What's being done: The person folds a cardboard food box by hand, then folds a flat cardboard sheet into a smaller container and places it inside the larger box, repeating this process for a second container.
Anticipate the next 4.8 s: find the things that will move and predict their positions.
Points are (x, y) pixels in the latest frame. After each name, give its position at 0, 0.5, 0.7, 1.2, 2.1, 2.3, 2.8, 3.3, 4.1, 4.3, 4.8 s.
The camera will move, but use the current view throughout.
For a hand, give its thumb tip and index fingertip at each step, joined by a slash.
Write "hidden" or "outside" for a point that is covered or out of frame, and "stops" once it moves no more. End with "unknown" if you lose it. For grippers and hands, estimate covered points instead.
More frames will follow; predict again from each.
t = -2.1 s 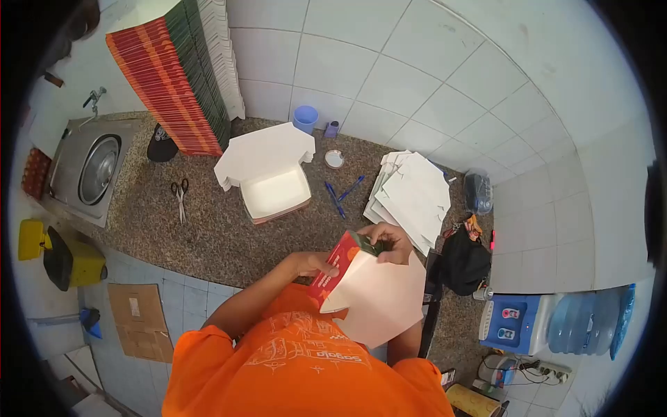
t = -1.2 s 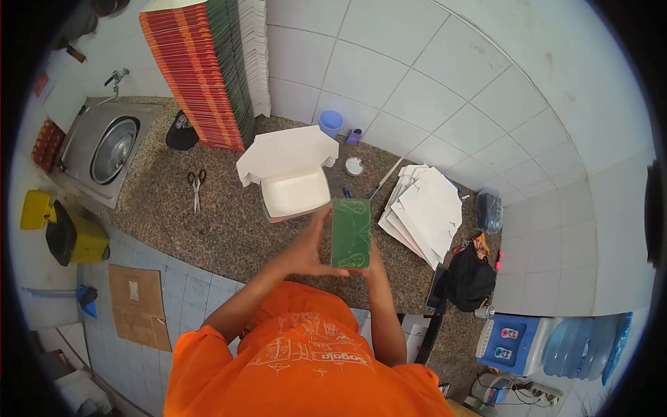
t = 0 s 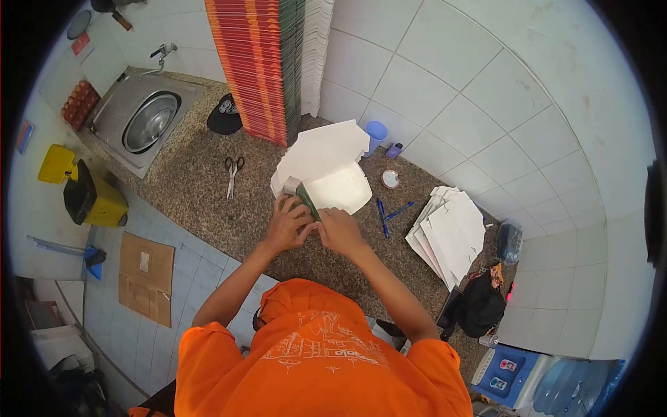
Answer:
red and green cardboard food box: (327, 179) (329, 177) (329, 178) (329, 172) (327, 175) (328, 175) (327, 175) (329, 175) (340, 171) stops
red and green cardboard food box: (454, 231) (454, 231) (454, 231) (454, 231) (454, 231) (454, 231) (454, 231) (454, 231) (457, 234) (457, 234) (423, 248)
left hand: (314, 227)/(310, 221) (312, 224)/(301, 201) (313, 219)/(300, 192) (318, 217)/(300, 194) (295, 171)/(292, 174) (298, 173)/(294, 174) (296, 176)/(294, 173) (295, 176)/(292, 175) (308, 184)/(303, 180) (319, 205)/(318, 203) (397, 236)/(399, 244)
right hand: (318, 226)/(323, 220) (301, 194)/(309, 192) (305, 202)/(310, 196) (320, 183)/(328, 180) (361, 173)/(360, 178) (359, 168)/(360, 177) (358, 168)/(359, 175) (402, 210)/(423, 199) (433, 257)/(442, 245) (452, 249)/(454, 243) (394, 294)/(394, 291)

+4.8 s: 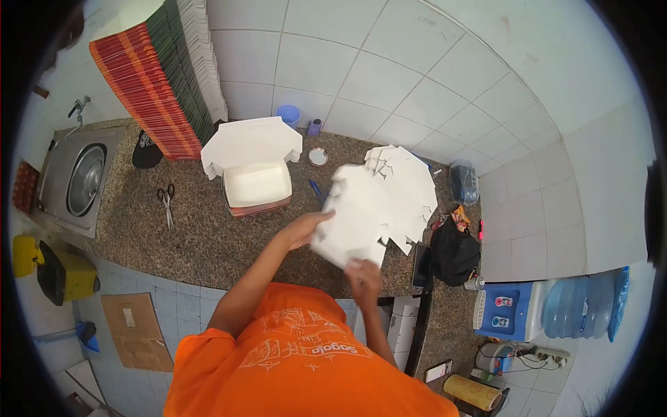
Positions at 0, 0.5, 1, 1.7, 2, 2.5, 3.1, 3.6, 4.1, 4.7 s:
red and green cardboard food box: (367, 216) (378, 219) (365, 206) (390, 183) (374, 262) (350, 255) (345, 237) (336, 284) (329, 278) (332, 243)
left hand: (332, 213)/(339, 219) (377, 252)/(363, 215) (387, 224)/(389, 218) (397, 234)/(400, 236) (368, 254)/(370, 251) (349, 256)/(353, 239) (315, 255)/(317, 249) (336, 271)/(337, 283) (339, 268)/(343, 269) (340, 217)/(348, 226)
right hand: (350, 271)/(349, 268) (370, 264)/(380, 250) (397, 259)/(414, 244) (398, 246)/(395, 235) (400, 249)/(399, 240) (343, 275)/(350, 260) (394, 248)/(398, 236) (345, 279)/(341, 261) (342, 259)/(340, 250) (345, 258)/(348, 247)

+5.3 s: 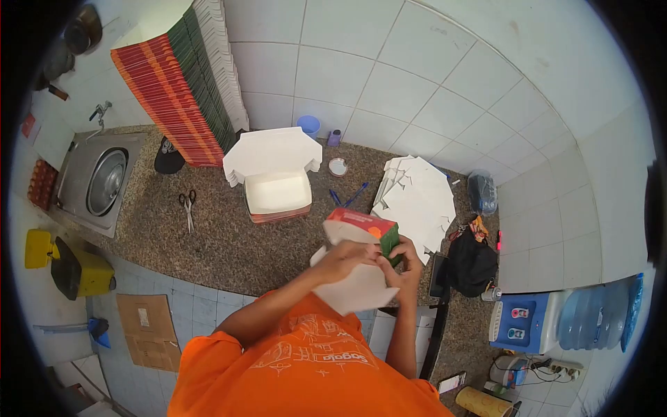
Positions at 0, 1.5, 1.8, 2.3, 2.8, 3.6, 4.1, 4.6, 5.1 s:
red and green cardboard food box: (275, 174) (275, 174) (227, 192) hidden hidden hidden hidden hidden hidden
red and green cardboard food box: (359, 255) (327, 204) (267, 174) (268, 181) (263, 181) (272, 179) (269, 177) (266, 178) (275, 176)
left hand: (371, 245)/(379, 256) (252, 225)/(246, 196) (261, 231)/(264, 226) (266, 233)/(263, 226) (264, 232)/(260, 226) (270, 232)/(251, 209) (268, 230)/(242, 200) (274, 227)/(246, 202) (243, 187)/(241, 186)
right hand: (379, 259)/(393, 257) (337, 218)/(334, 211) (294, 187)/(298, 178) (298, 174)/(299, 153) (270, 206)/(271, 190) (246, 209)/(259, 206) (248, 204)/(253, 200) (258, 189)/(264, 186) (306, 168)/(310, 175)

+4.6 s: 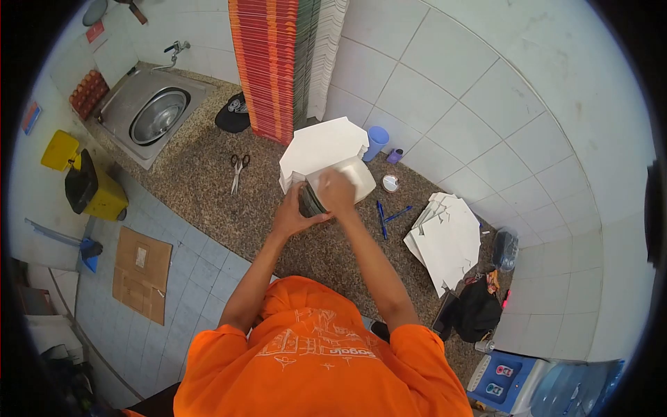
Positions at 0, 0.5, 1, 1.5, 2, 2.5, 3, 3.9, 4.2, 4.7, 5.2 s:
red and green cardboard food box: (330, 169) (337, 170) (338, 171) (338, 173) (340, 172) (344, 173) stops
red and green cardboard food box: (449, 240) (449, 240) (449, 240) (449, 240) (449, 240) (455, 239) (453, 244) (431, 259) (451, 236) (448, 233) (441, 229)
left hand: (327, 215)/(306, 184) (308, 169)/(304, 167) (308, 170)/(299, 162) (308, 171)/(303, 171) (309, 171)/(304, 173) (312, 168)/(307, 169) (312, 169)/(307, 171) (397, 268)/(395, 258) (443, 269)/(436, 249) (454, 262)/(458, 262) (446, 256)/(451, 266)
right hand: (322, 176)/(328, 175) (369, 173)/(369, 181) (371, 173)/(368, 178) (371, 171)/(368, 177) (418, 255)/(436, 238) (429, 264)/(435, 255) (437, 258)/(437, 254) (433, 300)/(436, 295) (408, 291)/(430, 270) (451, 284)/(464, 273) (443, 275)/(453, 266)

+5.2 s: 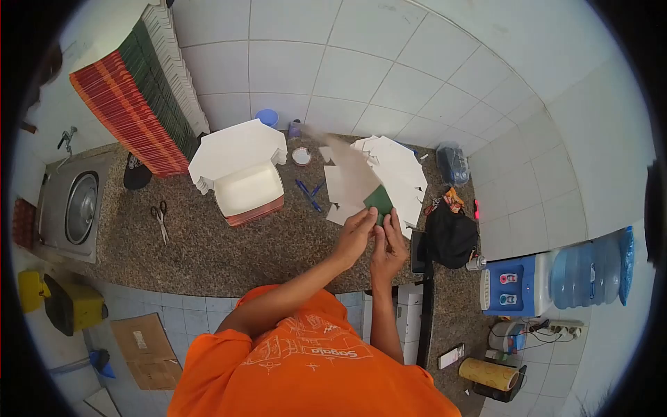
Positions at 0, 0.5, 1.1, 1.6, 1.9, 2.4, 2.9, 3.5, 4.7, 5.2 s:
red and green cardboard food box: (356, 182) (354, 167) (372, 232) (333, 262) (327, 249) (326, 217) (312, 270) (308, 266) (315, 221) (332, 238)
left hand: (373, 208)/(384, 215) (359, 199)/(374, 201) (355, 235)/(351, 245) (332, 259)/(340, 237) (329, 242)/(330, 219) (296, 248)/(295, 209) (316, 273)/(320, 279) (320, 266)/(325, 265) (323, 208)/(333, 212) (323, 225)/(333, 220)
right hand: (381, 228)/(388, 214) (376, 229)/(380, 216) (397, 226)/(395, 213) (339, 266)/(339, 254) (317, 278)/(326, 246) (370, 243)/(364, 238) (339, 236)/(339, 216) (323, 243)/(316, 236) (337, 236)/(337, 226) (364, 229)/(377, 222)

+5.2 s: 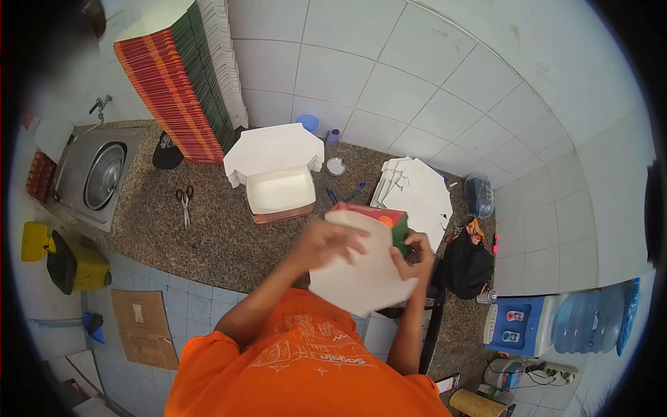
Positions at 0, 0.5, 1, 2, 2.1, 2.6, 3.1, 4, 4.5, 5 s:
red and green cardboard food box: (365, 255) (357, 223) (360, 217) (274, 177) (274, 177) (271, 174) (273, 171) (264, 170) (269, 171) (270, 173)
left hand: (356, 241)/(364, 236) (345, 260)/(341, 219) (358, 273)/(335, 210) (262, 225)/(256, 218) (262, 225)/(256, 219) (261, 226)/(250, 212) (268, 224)/(247, 196) (234, 180)/(233, 182) stops
right hand: (391, 249)/(405, 244) (431, 230)/(404, 217) (384, 233)/(376, 226) (306, 174)/(312, 159) (304, 174)/(312, 159) (267, 228)/(273, 222) (252, 201)/(257, 196) (298, 158)/(299, 164) (335, 179)/(343, 170) (402, 232)/(405, 223)

